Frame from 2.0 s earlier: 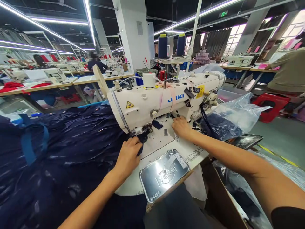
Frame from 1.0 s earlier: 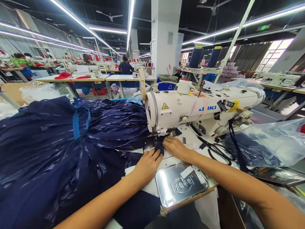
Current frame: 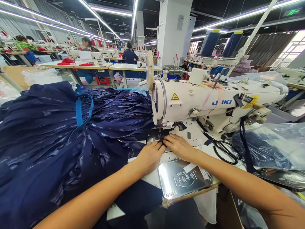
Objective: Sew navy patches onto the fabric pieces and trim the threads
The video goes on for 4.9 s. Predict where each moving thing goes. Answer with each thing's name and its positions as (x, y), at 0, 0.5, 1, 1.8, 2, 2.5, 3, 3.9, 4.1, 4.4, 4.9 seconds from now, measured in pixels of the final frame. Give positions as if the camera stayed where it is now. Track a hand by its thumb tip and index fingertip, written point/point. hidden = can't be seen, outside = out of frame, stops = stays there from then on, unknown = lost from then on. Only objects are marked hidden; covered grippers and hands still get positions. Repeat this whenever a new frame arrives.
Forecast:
navy fabric piece: (162, 144) (160, 140) (160, 139) (158, 135) (155, 134) (157, 135) (156, 133) (154, 131) (154, 131) (148, 125) (147, 123)
small navy patch: (163, 137) (160, 133) (160, 133) (161, 132) (160, 133) (162, 135) (161, 133) (159, 132) (159, 132) hidden hidden
left hand: (159, 154)/(162, 150) (160, 149)/(161, 150) (160, 147)/(162, 147) (158, 147)/(161, 143) (151, 141)/(154, 141) (155, 143)/(161, 139) (151, 146)/(160, 141) (148, 140)/(158, 138) (148, 138)/(158, 136) (152, 137)/(153, 137) (149, 133)/(154, 132)
right hand: (167, 144)/(164, 144) (168, 139)/(161, 137) (169, 137)/(161, 136) (168, 137)/(162, 134) (163, 140)/(161, 139) (165, 138)/(163, 141) (166, 141)/(161, 141) (164, 141)/(160, 138) (165, 140)/(160, 137) (163, 127)/(159, 128) unknown

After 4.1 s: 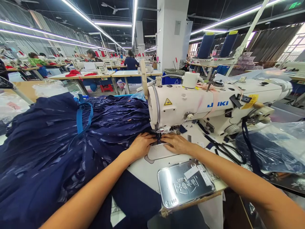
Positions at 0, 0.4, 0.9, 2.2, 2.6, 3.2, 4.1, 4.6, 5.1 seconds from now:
navy fabric piece: (153, 135) (148, 130) (147, 128) (146, 126) hidden hidden hidden hidden hidden
navy fabric piece: hidden hidden hidden hidden (146, 189) (171, 159) (156, 144) (158, 149) (159, 148)
small navy patch: hidden hidden hidden hidden hidden hidden (169, 145) (162, 143) (161, 142)
left hand: (148, 143)/(158, 141) (152, 142)/(153, 141) (149, 138)/(154, 136) (149, 135)/(154, 133) (141, 184)/(146, 179) (177, 151)/(167, 162) (158, 158)/(164, 151) (155, 160)/(164, 155) (157, 158)/(163, 156)
right hand: (165, 145)/(160, 142) (162, 131)/(159, 132) unknown

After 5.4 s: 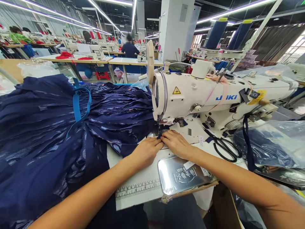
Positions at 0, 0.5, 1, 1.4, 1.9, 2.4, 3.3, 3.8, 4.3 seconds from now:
navy fabric piece: (160, 142) (159, 136) (160, 135) (158, 133) (156, 128) (158, 130) (157, 129) (154, 126) (149, 121)
small navy patch: (161, 136) (160, 130) (160, 130) (160, 128) (160, 129) (162, 132) (161, 131) (159, 129) hidden
left hand: (155, 150)/(162, 147) (159, 143)/(162, 143) (159, 141)/(162, 141) (159, 137)/(162, 137) (152, 137)/(158, 136) (154, 138)/(161, 136) (149, 140)/(160, 137) (148, 134)/(158, 133) (154, 133)/(149, 135)
right hand: (164, 141)/(162, 142) (168, 134)/(160, 133) (169, 133)/(161, 131) (169, 132)/(160, 130) (164, 135)/(161, 136) (166, 136)/(162, 138) (165, 138)/(161, 137) (164, 137)/(161, 134) (163, 124)/(160, 126)

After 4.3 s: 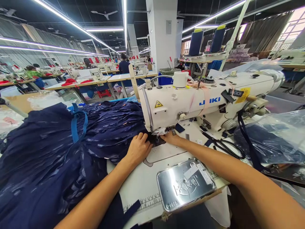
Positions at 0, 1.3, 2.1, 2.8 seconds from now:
navy fabric piece: (145, 133) (142, 132) (138, 146) (131, 142)
tied bundle of navy fabric: (80, 144) (80, 144) (80, 144) (77, 154)
left hand: (152, 144)/(148, 147) (149, 140)/(151, 137) (142, 174)/(147, 166) (96, 185)/(99, 188)
right hand: (160, 133)/(158, 136) (161, 138)/(162, 140) (165, 142)/(161, 143) (116, 155)/(115, 144)

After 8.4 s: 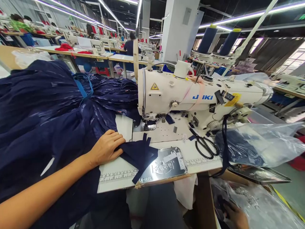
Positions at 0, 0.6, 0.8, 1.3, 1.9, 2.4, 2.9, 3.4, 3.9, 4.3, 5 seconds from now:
navy fabric piece: (132, 151) (143, 140) (159, 132) (140, 137) (144, 134) (146, 134) (146, 134) (146, 134) (145, 137) (147, 134) (148, 132)
small navy patch: hidden hidden hidden hidden (157, 130) (156, 129) (150, 129) (148, 128) (146, 129) (146, 126) (147, 125)
handful of navy patches: (226, 205) (248, 165) (184, 130) (173, 122) (175, 124) stops
left hand: (121, 145)/(123, 146) (142, 134)/(141, 138) (158, 131)/(156, 136) (144, 138)/(141, 144) (140, 140)/(148, 138) (142, 143)/(149, 139) (140, 145)/(148, 140) (140, 143)/(146, 142) (141, 143)/(143, 142) (144, 139)/(147, 139) (145, 136)/(148, 136)
right hand: (224, 204)/(224, 206) (234, 157)/(232, 155) (186, 130)/(181, 128) (180, 123)/(174, 122) (158, 132)/(158, 131) (159, 131)/(157, 131) (153, 130)/(152, 133) (151, 130)/(151, 132) (149, 135)/(146, 134) (153, 131)/(147, 129) (155, 129)/(147, 127)

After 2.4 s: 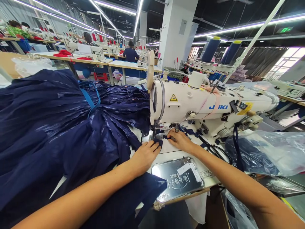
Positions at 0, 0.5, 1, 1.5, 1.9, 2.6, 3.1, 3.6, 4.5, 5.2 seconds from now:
navy fabric piece: (157, 144) (157, 144) (157, 143) (156, 146) (158, 143) (158, 141) (157, 138) (153, 136) (152, 138) (151, 135)
small navy patch: (166, 137) (160, 137) (158, 137) (157, 138) (156, 134) (156, 133) (156, 133) (157, 136) stops
left hand: (154, 154)/(160, 149) (152, 156)/(159, 150) (152, 154)/(158, 152) (153, 153)/(155, 152) (156, 148)/(158, 148) (156, 145)/(158, 145) (156, 145)/(159, 144) (152, 141)/(155, 139) (147, 145)/(156, 142) (145, 143)/(154, 141)
right hand: (169, 139)/(167, 139) (163, 138)/(162, 142) (161, 139)/(162, 141) (161, 144)/(157, 143) (164, 140)/(157, 137) (165, 138)/(157, 135) (164, 137)/(157, 134) (159, 140)/(157, 139) (161, 142)/(157, 143) (160, 143)/(156, 142)

